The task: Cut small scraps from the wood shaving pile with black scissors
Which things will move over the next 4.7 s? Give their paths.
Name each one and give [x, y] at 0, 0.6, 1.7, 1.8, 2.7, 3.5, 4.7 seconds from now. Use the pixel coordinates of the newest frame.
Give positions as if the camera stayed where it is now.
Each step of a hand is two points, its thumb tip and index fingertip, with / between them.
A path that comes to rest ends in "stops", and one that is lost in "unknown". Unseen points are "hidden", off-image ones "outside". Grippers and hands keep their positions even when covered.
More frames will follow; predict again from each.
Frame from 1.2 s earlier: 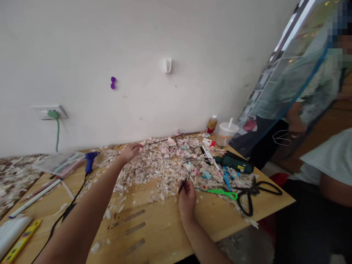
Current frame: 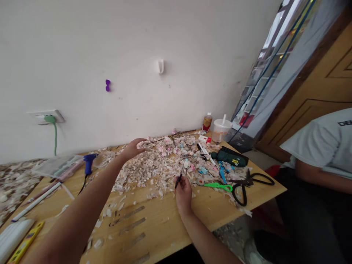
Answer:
small black scissors: [180, 178] [179, 178] [180, 179] [177, 178] [184, 180] [179, 179] [171, 182]
left hand: [147, 148]/[146, 141] [153, 164]/[153, 159] [139, 158]/[139, 157] [139, 160]/[139, 159] [136, 165]/[137, 165] [132, 163]/[134, 161] [143, 175]/[143, 173]
right hand: [176, 178]/[177, 178] [175, 178]/[176, 179] [176, 178]/[176, 180] [175, 179]/[175, 180] [180, 181]/[183, 177] [176, 181]/[179, 177] [169, 183]/[170, 180]

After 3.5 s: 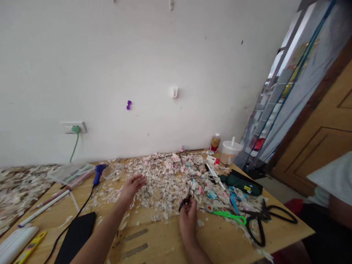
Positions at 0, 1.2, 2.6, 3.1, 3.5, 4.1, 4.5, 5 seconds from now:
small black scissors: [187, 199] [179, 201] [181, 207] [179, 208] [174, 209] [172, 204] [167, 209] [166, 208]
small pale shaving scrap: hidden [154, 188] [170, 206] [166, 205] [166, 206] [159, 201] stops
left hand: [142, 176]/[143, 174] [152, 190]/[152, 188] [170, 208]/[170, 204] [166, 205]/[165, 199] [169, 208]/[167, 199] [162, 202]/[158, 197] [156, 199]/[154, 197] [157, 199]/[156, 198]
right hand: [184, 201]/[187, 197] [177, 203]/[178, 198] [174, 208]/[178, 201] [171, 209]/[176, 203] [172, 214]/[170, 203] [171, 210]/[172, 203] [168, 215]/[168, 206] [169, 215]/[168, 208]

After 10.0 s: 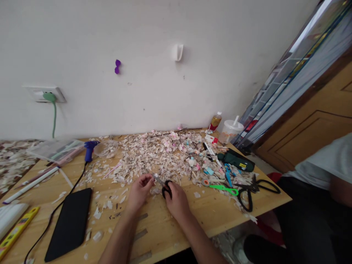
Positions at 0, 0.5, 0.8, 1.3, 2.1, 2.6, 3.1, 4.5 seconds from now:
small pale shaving scrap: [155, 177] [153, 177] [153, 178] [153, 178] [152, 178] [154, 179] [152, 178] [148, 174]
left hand: [155, 179]/[154, 180] [153, 177]/[153, 178] [154, 178]/[153, 180] [155, 178]/[155, 179] [153, 179]/[153, 180] [154, 178]/[153, 178] [152, 178]/[151, 178] [148, 174]/[149, 176]

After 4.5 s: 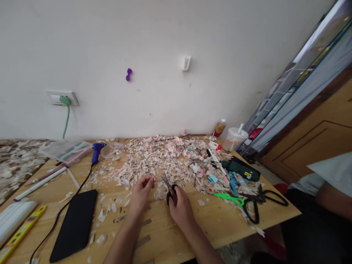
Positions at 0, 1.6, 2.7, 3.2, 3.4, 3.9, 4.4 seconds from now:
small black scissors: [170, 189] [183, 185] stops
left hand: [154, 178]/[154, 180] [152, 154]/[152, 150] [145, 160]/[147, 152] [140, 148]/[145, 147] [139, 151]/[143, 149] [145, 160]/[145, 161] [144, 161]/[146, 155]
right hand: [172, 196]/[171, 189] [183, 189]/[181, 184] [181, 187]/[178, 183] stops

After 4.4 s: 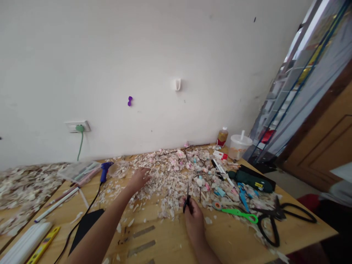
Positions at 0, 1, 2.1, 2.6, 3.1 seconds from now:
left hand: [149, 176]/[150, 170] [146, 183]/[145, 177] [148, 178]/[148, 174] [153, 187]/[155, 188] [152, 183]/[151, 181]

